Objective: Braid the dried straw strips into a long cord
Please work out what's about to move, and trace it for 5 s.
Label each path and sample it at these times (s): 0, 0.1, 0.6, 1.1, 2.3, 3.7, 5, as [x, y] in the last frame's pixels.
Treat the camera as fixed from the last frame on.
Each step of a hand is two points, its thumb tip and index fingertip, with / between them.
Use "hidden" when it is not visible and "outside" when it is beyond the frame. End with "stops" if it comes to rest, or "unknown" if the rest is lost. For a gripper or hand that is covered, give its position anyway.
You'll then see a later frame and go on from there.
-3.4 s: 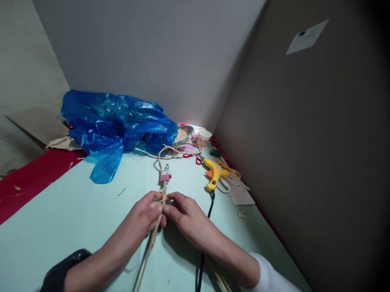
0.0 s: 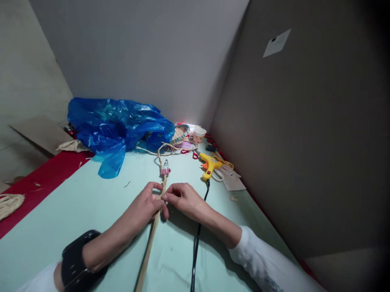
left hand: [166, 201]/[164, 190] [165, 201]/[164, 192] [165, 197]/[159, 214] [164, 215]/[166, 219] [168, 201]/[164, 210] [165, 196]/[161, 209] [171, 199]/[165, 200]
right hand: [163, 196]/[165, 204] [164, 196]/[165, 206] [170, 196]/[169, 205] [165, 199]/[164, 206] [173, 209]/[170, 212] [159, 180]/[161, 188] [165, 200]/[166, 206]

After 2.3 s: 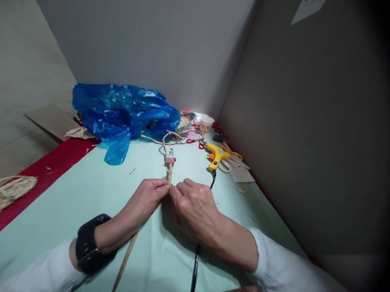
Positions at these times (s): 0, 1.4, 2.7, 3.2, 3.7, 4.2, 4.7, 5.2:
left hand: [173, 189]/[168, 198] [170, 184]/[166, 196] [175, 187]/[169, 188] unknown
right hand: [177, 197]/[174, 200] [164, 168]/[165, 176] [169, 188]/[171, 193] [171, 193]/[166, 187] [172, 184]/[168, 196] [172, 182]/[167, 193] [167, 184]/[165, 189] [170, 186]/[169, 189]

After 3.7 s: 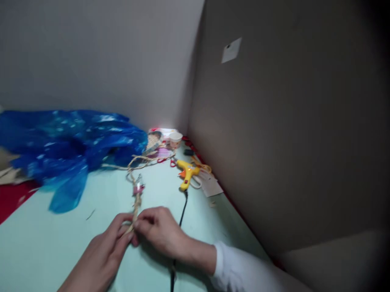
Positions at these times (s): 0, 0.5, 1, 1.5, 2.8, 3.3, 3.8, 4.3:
left hand: [136, 229]/[134, 222] [129, 231]/[127, 248] [133, 232]/[128, 249] [138, 225]/[132, 235] [135, 224]/[133, 231] [133, 229]/[131, 233] [132, 226]/[136, 230] [123, 226]/[127, 235]
right hand: [136, 224]/[132, 240] [136, 222]/[131, 237] [128, 228]/[127, 234] [134, 227]/[132, 231] [140, 226]/[138, 237] [140, 226]/[148, 232] unknown

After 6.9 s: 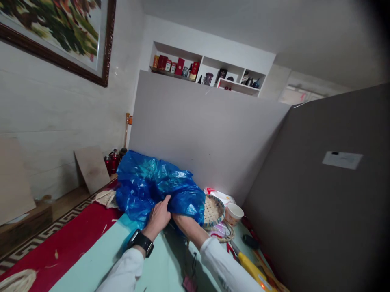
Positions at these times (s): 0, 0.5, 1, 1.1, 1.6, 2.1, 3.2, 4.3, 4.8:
wide dried straw strip: hidden [171, 228] [223, 227] [227, 232] [241, 240] [233, 247] outside outside outside
left hand: [173, 208]/[172, 200] [173, 211]/[171, 203] [151, 206]/[162, 199] [160, 197]/[168, 190] [166, 216]/[177, 207] unknown
right hand: [172, 200]/[172, 191] [176, 242]/[173, 237] [266, 256]/[254, 249] [271, 257]/[260, 250] [280, 257]/[268, 249] [272, 266]/[259, 252] [278, 287]/[273, 282] [276, 291]/outside [255, 288]/[252, 289]

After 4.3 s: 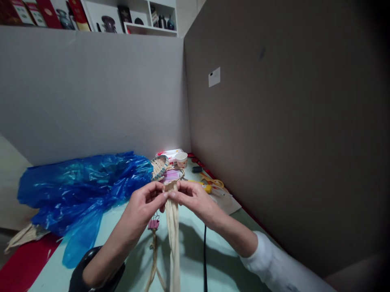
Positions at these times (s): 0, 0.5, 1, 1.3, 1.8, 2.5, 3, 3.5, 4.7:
wide dried straw strip: [173, 231] [173, 236] [175, 235] [173, 235] [173, 219] [226, 197] [233, 219] stops
narrow dried straw strip: hidden hidden hidden hidden [158, 202] [155, 235] [180, 263] [197, 278] [176, 245]
left hand: [172, 196]/[168, 197] [173, 198]/[168, 196] [171, 196]/[168, 196] [173, 198]/[169, 197] [158, 187]/[154, 188] [144, 192]/[146, 189] [156, 235]/[157, 224] [159, 270]/[153, 277] [163, 261]/[159, 270]
right hand: [167, 193]/[172, 201] [168, 199]/[169, 200] [171, 199]/[171, 199] [171, 201]/[171, 200] [198, 182]/[194, 187] [234, 196]/[226, 189] [157, 237]/[153, 247] [162, 242]/[164, 255] [166, 261]/[166, 259]

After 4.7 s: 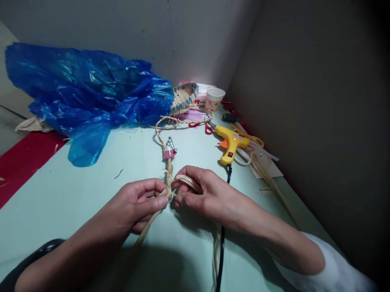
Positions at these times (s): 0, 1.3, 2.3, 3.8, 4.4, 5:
narrow dried straw strip: [195, 185] [186, 199] hidden hidden hidden hidden
left hand: [178, 196]/[169, 201] [171, 191]/[169, 198] [171, 193]/[173, 197] [168, 196]/[170, 209] [160, 199]/[164, 213] [161, 234]/[177, 225]
right hand: [180, 196]/[179, 194] [178, 199]/[184, 210] [175, 194]/[179, 207] [171, 195]/[169, 210] [168, 192]/[172, 210] [164, 195]/[162, 211]

